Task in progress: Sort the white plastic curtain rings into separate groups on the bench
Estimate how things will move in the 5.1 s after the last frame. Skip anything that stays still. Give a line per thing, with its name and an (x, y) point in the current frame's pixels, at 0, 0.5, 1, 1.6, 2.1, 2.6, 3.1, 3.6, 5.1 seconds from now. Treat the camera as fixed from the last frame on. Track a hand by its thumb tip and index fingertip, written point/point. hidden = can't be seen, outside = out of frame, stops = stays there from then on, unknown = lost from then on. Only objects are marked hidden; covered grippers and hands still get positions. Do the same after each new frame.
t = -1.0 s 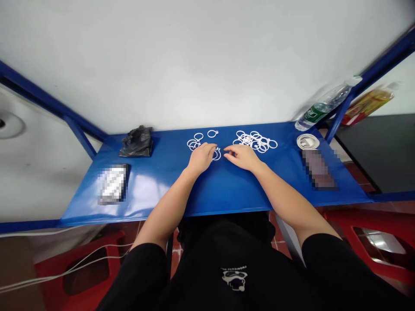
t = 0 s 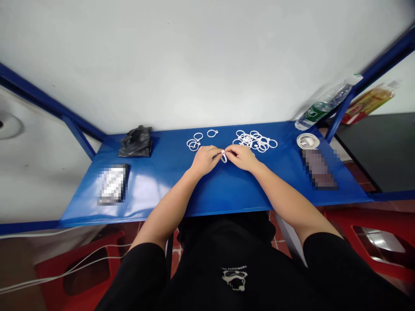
white plastic curtain ring: (224, 156) (225, 156) (225, 155) (226, 157) (225, 156) (254, 136) (254, 136) hidden hidden
white plastic curtain ring: hidden hidden hidden hidden hidden (213, 156) (213, 153) (221, 154) (224, 156)
left hand: (222, 153)/(224, 153) (223, 154)/(226, 153) (223, 153)/(224, 152) (224, 154)/(225, 155) (222, 153)/(223, 154) (211, 149)/(215, 148) (212, 160)/(213, 157) (222, 154)/(224, 152) (224, 153)/(221, 148)
right hand: (226, 153)/(223, 155) (225, 153)/(224, 154) (226, 153)/(223, 154) (226, 154)/(226, 157) (225, 153)/(224, 155) (253, 135)/(253, 135) (252, 134)/(255, 137) (225, 154)/(222, 152) (225, 154)/(225, 156)

